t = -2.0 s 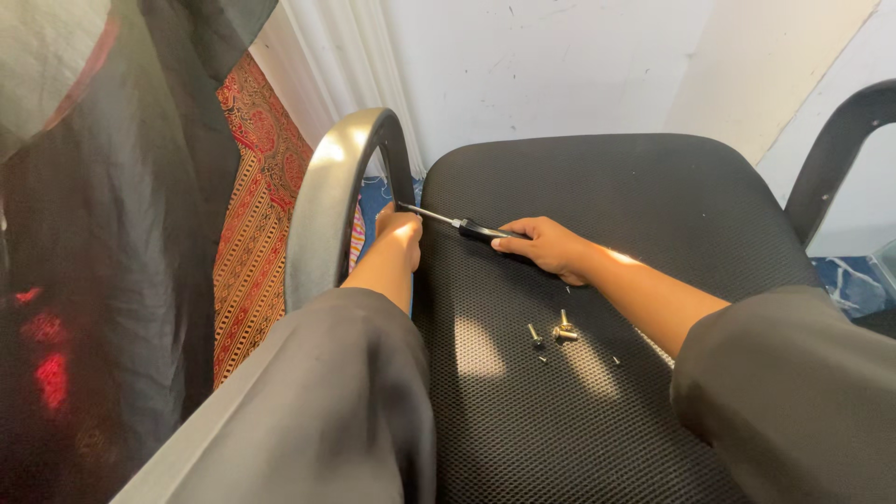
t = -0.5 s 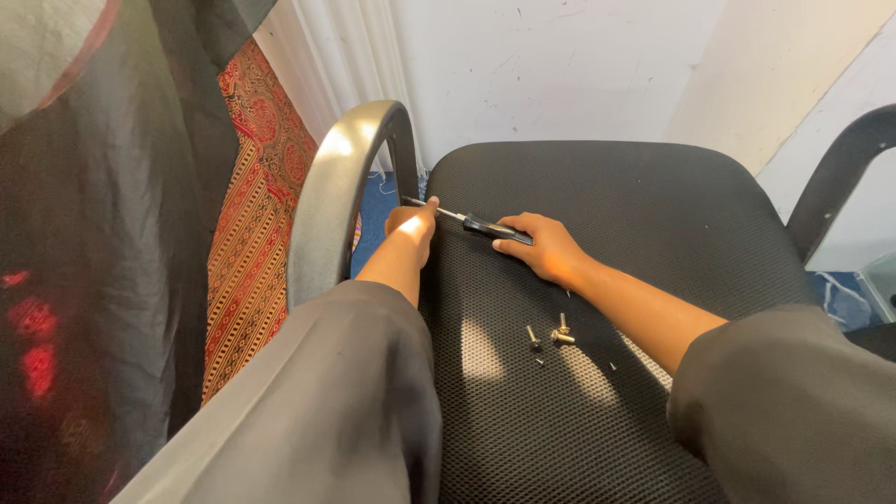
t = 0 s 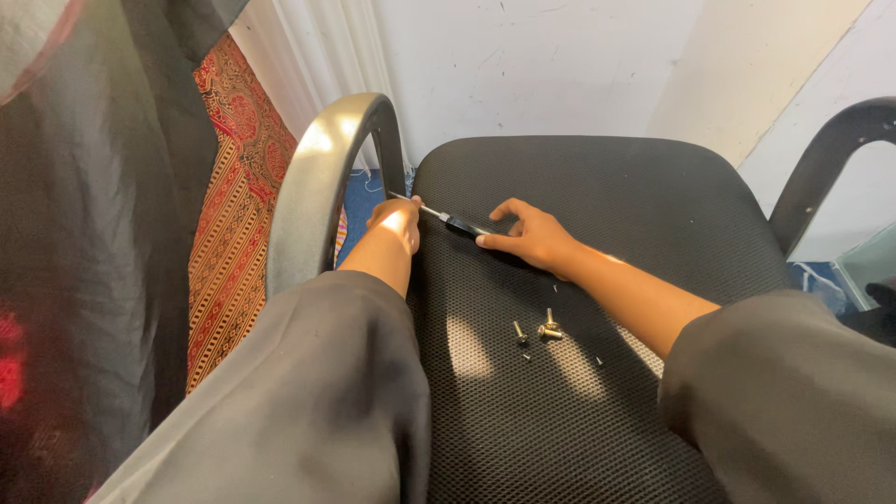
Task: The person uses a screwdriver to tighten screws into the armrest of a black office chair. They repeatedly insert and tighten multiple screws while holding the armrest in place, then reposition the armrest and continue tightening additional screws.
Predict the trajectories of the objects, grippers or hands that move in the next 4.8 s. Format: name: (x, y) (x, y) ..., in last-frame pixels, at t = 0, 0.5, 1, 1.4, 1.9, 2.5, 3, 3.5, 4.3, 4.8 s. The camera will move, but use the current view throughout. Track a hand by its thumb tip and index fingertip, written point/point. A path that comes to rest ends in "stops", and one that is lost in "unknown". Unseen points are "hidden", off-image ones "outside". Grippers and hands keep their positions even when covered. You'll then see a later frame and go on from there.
black-handled screwdriver: (459, 224) (465, 215) (462, 205) (466, 204) (469, 208) (468, 203) stops
left hand: (417, 196)/(395, 221) (415, 192)/(412, 208) (409, 188)/(407, 203) (418, 188)/(409, 208) (403, 221)/(386, 231) (455, 181)/(458, 208) (460, 195)/(466, 204) (471, 187)/(477, 211) (463, 181)/(474, 206) (462, 194)/(473, 201)
right hand: (482, 242)/(495, 225) (510, 219)/(501, 235) (524, 203)/(518, 226) (523, 210)/(511, 218) (518, 225)/(518, 202) (522, 212)/(517, 207) (536, 200)/(527, 209) (534, 207)/(531, 188) (536, 203)/(530, 182) (531, 197)/(528, 198)

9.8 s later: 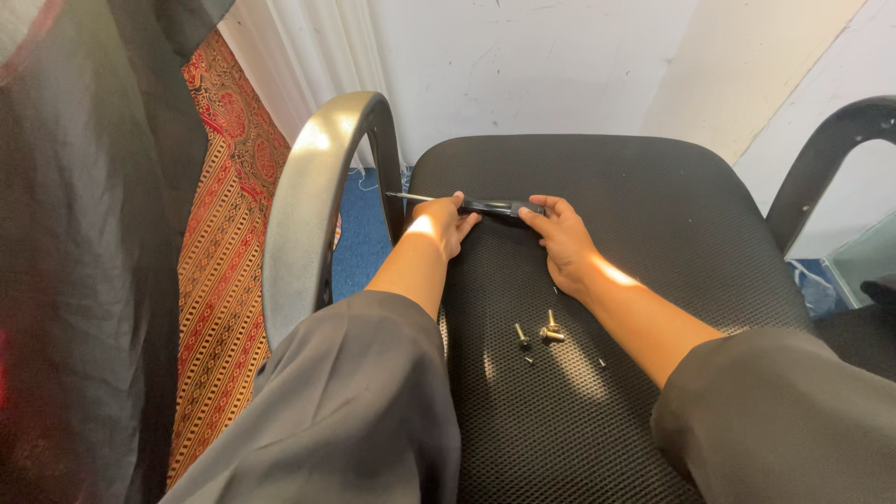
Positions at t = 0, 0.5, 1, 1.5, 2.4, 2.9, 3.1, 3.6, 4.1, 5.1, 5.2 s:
black-handled screwdriver: (470, 204) (479, 213) (499, 204) (497, 205) (499, 201) (499, 202) (499, 201) (497, 200) (505, 203) (515, 214) (511, 221)
left hand: (459, 191)/(465, 203) (381, 209)/(390, 213) (382, 184)/(384, 206) (379, 190)/(381, 200) (370, 183)/(361, 192) (373, 184)/(361, 195) (375, 184)/(360, 196) (378, 184)/(365, 194) (501, 251)/(488, 254) (459, 138)/(448, 143) (404, 97)/(396, 102)
right hand: (527, 212)/(531, 201) (538, 209)/(538, 205) (554, 208)/(554, 210) (552, 210)/(552, 211) (553, 206)/(553, 208) (553, 207)/(553, 207) (552, 208)/(552, 208) (551, 206)/(551, 206) (561, 200)/(556, 204) (552, 230)/(562, 214) (545, 245)/(558, 222)

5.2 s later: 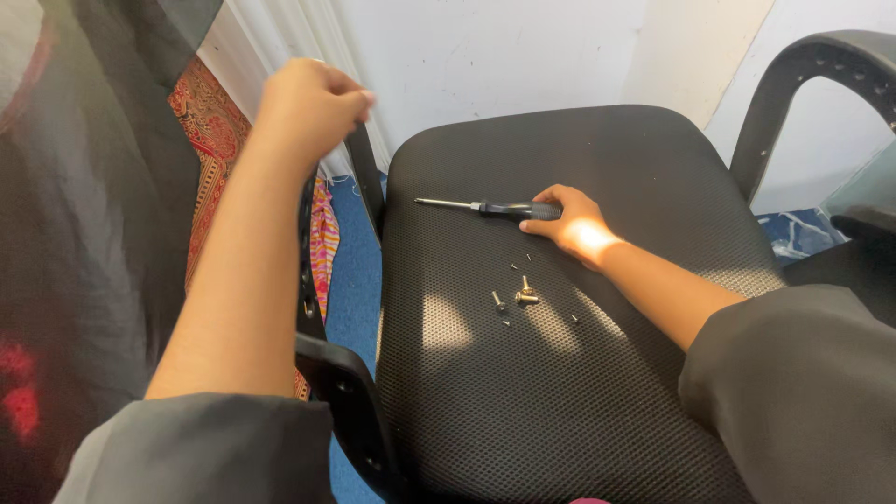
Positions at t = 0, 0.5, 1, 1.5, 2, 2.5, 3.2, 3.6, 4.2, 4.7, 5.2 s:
black-handled screwdriver: (490, 209) (477, 198) (426, 162) (423, 156) (426, 158) (430, 154) (426, 126) (426, 130) (428, 136) (434, 134) (434, 129)
left hand: (365, 103)/(360, 109) (313, 97)/(293, 118) (313, 110)/(324, 125) (316, 112)/(330, 126) (318, 115)/(332, 126) (323, 120)/(337, 127) (316, 113)/(302, 132) (425, 133)/(427, 156) (418, 123)/(426, 136) (416, 126)/(426, 134) (421, 120)/(433, 135)
right hand: (524, 228)/(536, 204) (507, 222)/(512, 210) (457, 187)/(463, 178) (457, 184)/(461, 170) (458, 186)/(461, 164) (469, 175)/(457, 152) (471, 125)/(445, 106) (462, 151)/(451, 123) (470, 148)/(447, 113) (481, 112)/(494, 157) (482, 141)/(489, 114)

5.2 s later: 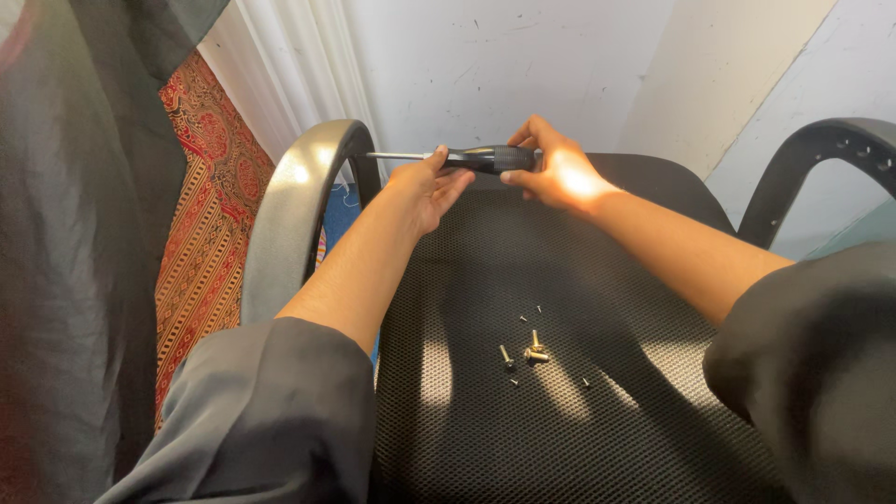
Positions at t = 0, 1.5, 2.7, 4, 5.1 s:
right hand: (506, 178)/(515, 149) (517, 144)/(521, 159) (514, 171)/(513, 145) (514, 133)/(527, 136) (515, 149)/(518, 161)

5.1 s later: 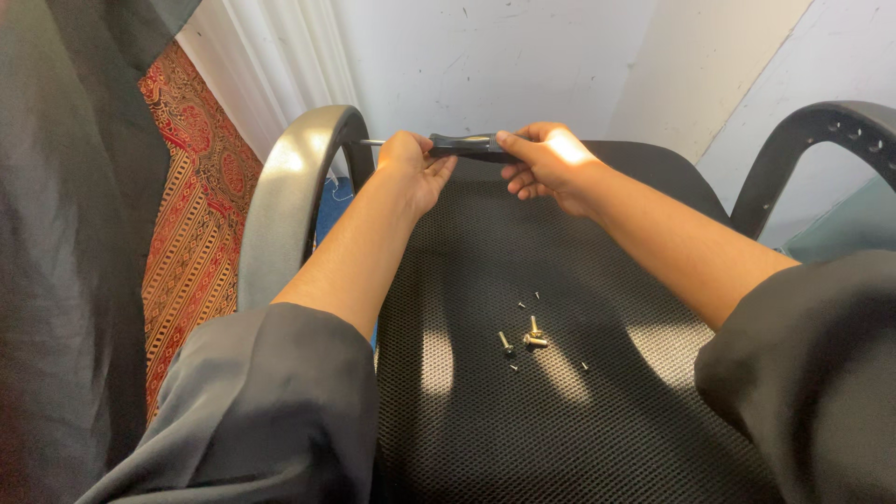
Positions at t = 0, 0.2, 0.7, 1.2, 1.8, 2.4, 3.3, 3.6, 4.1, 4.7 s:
left hand: (425, 139)/(438, 142) (430, 127)/(440, 140) (426, 132)/(438, 135) (427, 129)/(435, 135) (429, 119)/(436, 135) (427, 128)/(437, 130) (436, 121)/(451, 134) (437, 116)/(450, 130) (431, 117)/(444, 136) (432, 128)/(446, 136)
right hand: (499, 136)/(503, 149) (496, 162)/(502, 132) (505, 121)/(507, 145) (494, 146)/(504, 116) (493, 144)/(495, 122) (504, 114)/(507, 141) (504, 128)/(514, 119) (503, 142)/(512, 108) (493, 137)/(497, 120) (495, 126)/(500, 145)

